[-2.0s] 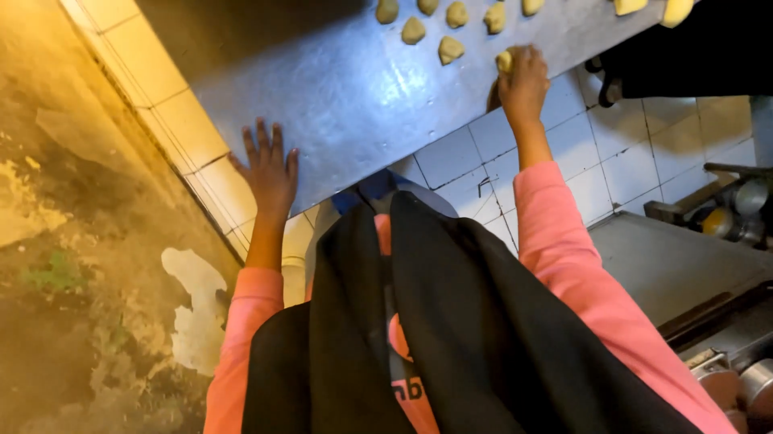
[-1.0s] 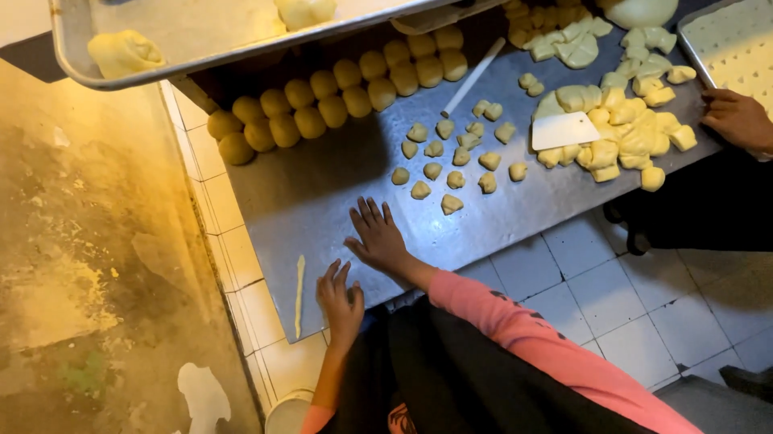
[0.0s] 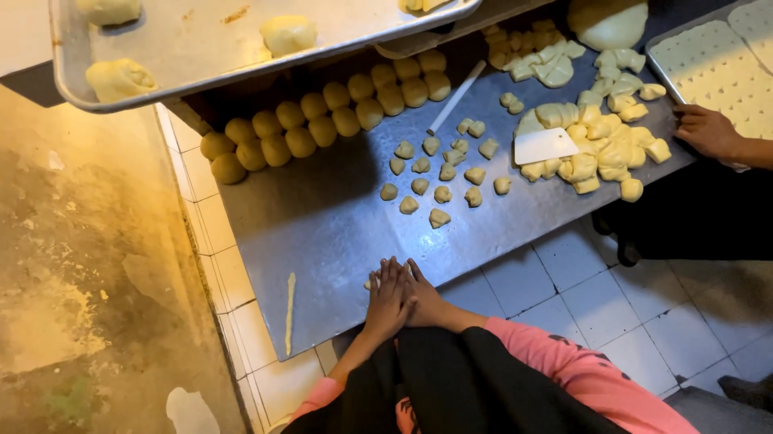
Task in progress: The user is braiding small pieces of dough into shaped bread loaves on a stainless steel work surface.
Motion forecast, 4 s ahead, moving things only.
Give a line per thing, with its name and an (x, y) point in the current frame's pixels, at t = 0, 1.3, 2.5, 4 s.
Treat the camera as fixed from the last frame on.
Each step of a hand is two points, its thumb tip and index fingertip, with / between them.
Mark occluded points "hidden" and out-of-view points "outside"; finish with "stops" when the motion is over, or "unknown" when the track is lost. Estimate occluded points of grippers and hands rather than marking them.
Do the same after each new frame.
small dough piece: (368, 285) hidden (316, 301) (335, 300)
left hand: (416, 294)/(403, 261) (375, 240)/(364, 219) (303, 278)/(294, 273) (378, 330)/(383, 307)
right hand: (386, 314)/(377, 272) (381, 245)/(378, 223) (332, 319)/(333, 308) (382, 260)/(389, 224)

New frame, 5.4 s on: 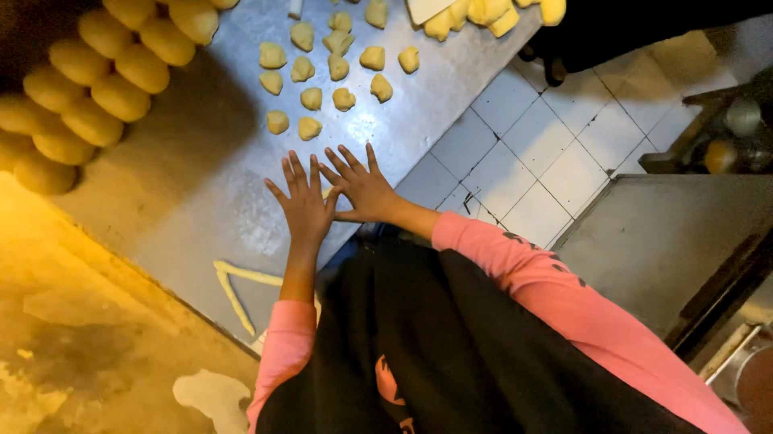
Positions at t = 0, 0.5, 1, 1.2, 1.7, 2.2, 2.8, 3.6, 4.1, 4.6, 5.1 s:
dough strand for braiding: (234, 300) (234, 300) (234, 300) (234, 300) (234, 300) (234, 300) (234, 300) (160, 277) (158, 282) (193, 264) (187, 269)
small dough piece: (251, 275) (251, 275) (251, 275) (251, 275) (251, 275) (251, 275) (251, 275) (195, 247) hidden hidden hidden
small dough piece: (329, 193) (301, 184) (317, 190) (321, 196) (247, 253) (241, 276) (249, 268) (225, 276) hidden hidden hidden
left hand: (338, 184)/(307, 154) (295, 170)/(267, 153) (317, 202)/(297, 177) (317, 224)/(307, 197) (263, 281)/(250, 278) (270, 296)/(259, 297) (271, 298)/(257, 293) (170, 270)/(162, 274) (165, 278)/(153, 280) (246, 267)/(237, 262) (224, 287)/(214, 273)
right hand: (330, 217)/(319, 164) (298, 166)/(304, 129) (330, 186)/(323, 155) (348, 189)/(332, 169) (252, 219)/(246, 220) (220, 248)/(216, 238) (220, 235)/(231, 208) (229, 213)/(229, 221) (204, 289)/(213, 268) (236, 217)/(242, 228) (223, 252)/(222, 256)

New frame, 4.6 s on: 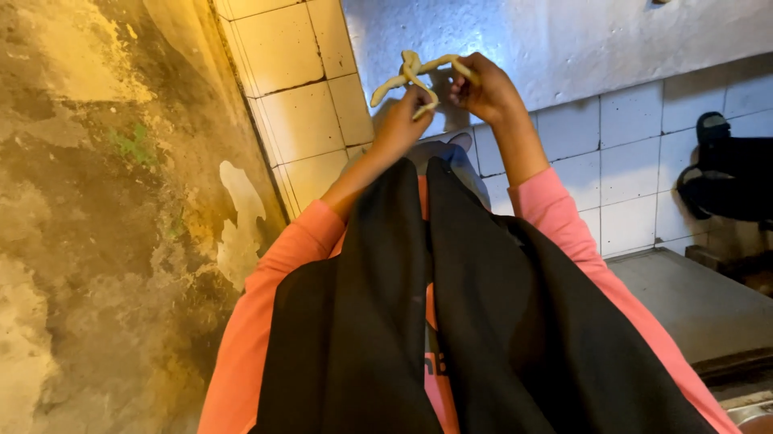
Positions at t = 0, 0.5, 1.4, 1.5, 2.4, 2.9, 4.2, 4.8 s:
dough strand for braiding: (411, 71) (412, 71) (411, 85) (410, 85) (432, 79) (434, 82) (448, 86) (460, 85)
left hand: (431, 110)/(425, 100) (404, 114)/(406, 94) (422, 126)/(420, 115) (429, 130)/(429, 112) (422, 114)/(437, 88) (414, 112)/(444, 94) (465, 153)/(459, 134) (433, 118)/(435, 108)
right hand: (465, 55)/(461, 71) (434, 80)/(424, 84) (446, 97)/(445, 82) (447, 93)/(447, 83) (426, 142)/(421, 117) (454, 110)/(453, 98) (458, 108)/(457, 105) (455, 126)/(448, 117)

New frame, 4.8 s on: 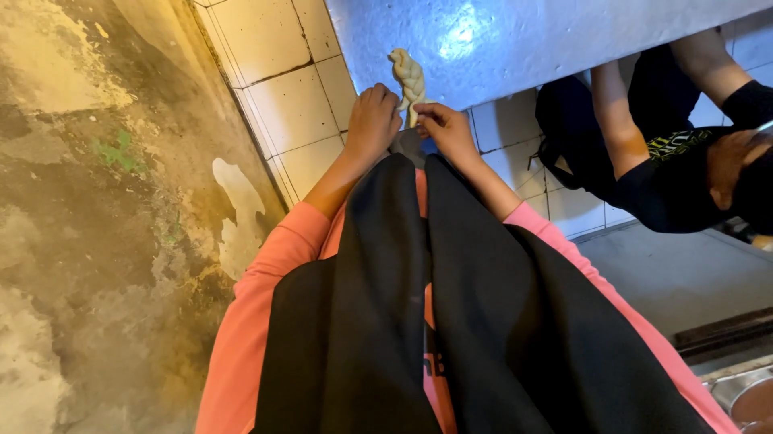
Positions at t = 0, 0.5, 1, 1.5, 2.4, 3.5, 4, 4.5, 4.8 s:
left hand: (395, 112)/(395, 102) (412, 120)/(406, 114) (427, 132)/(428, 108) (412, 132)/(408, 113) (420, 127)/(418, 120) (408, 130)/(415, 117) (422, 133)/(435, 114) (421, 136)/(439, 109) (419, 147)/(440, 125)
right hand: (421, 117)/(413, 108) (429, 128)/(424, 117) (438, 101)/(439, 100) (426, 126)/(430, 116) (434, 122)/(437, 111) (432, 127)/(433, 120) (437, 128)/(436, 117) (449, 119)/(450, 114) (444, 119)/(442, 110)

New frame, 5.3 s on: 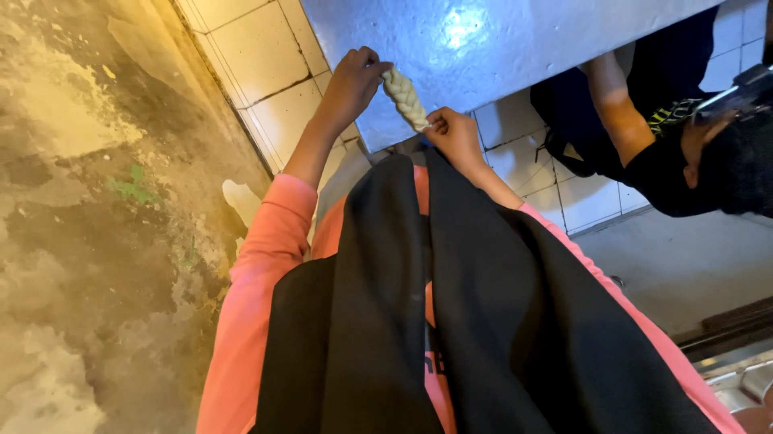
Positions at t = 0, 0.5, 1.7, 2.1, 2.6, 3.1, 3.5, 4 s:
dough strand for braiding: (405, 99) (398, 89) outside outside stops
small dough piece: hidden hidden outside (438, 52) hidden hidden hidden hidden
left hand: (376, 79)/(387, 63) (378, 56)/(377, 58) outside (397, 117)/(405, 104) (329, 25)/outside (319, 22)/outside (325, 54)/(310, 22) (396, 71)/(383, 33)
right hand: (428, 128)/(430, 119) (422, 111)/(423, 105) outside (445, 66)/(437, 40) (389, 5)/outside (375, 21)/outside (391, 104)/(389, 57) (357, 28)/outside

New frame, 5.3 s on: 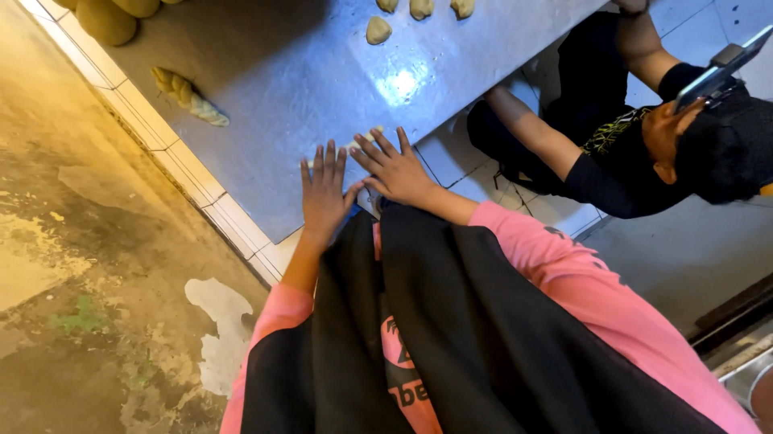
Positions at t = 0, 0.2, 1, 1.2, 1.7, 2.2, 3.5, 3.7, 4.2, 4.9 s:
small dough piece: (358, 143) (342, 151) (324, 127) (340, 135) (346, 148) (347, 134) (297, 159) (302, 156) (305, 134) hidden
small dough piece: (378, 30) (378, 30) (378, 30) (378, 30) (378, 30) (378, 30) (378, 30) (378, 30) (370, 46) hidden
left hand: (362, 183)/(341, 147) (353, 184)/(338, 155) (322, 123)/(310, 93) (337, 159)/(330, 130) (346, 177)/(321, 151) (351, 132)/(326, 99) (318, 201)/(307, 192) (320, 212)/(311, 195) (323, 181)/(305, 153) (327, 171)/(293, 143)
right hand: (364, 180)/(352, 148) (361, 176)/(352, 146) (327, 123)/(324, 84) (351, 143)/(340, 113) (377, 149)/(367, 117) (363, 127)/(354, 98) (307, 133)/(279, 120) (309, 134)/(284, 112) (385, 52)/(375, 31) (311, 114)/(312, 65)

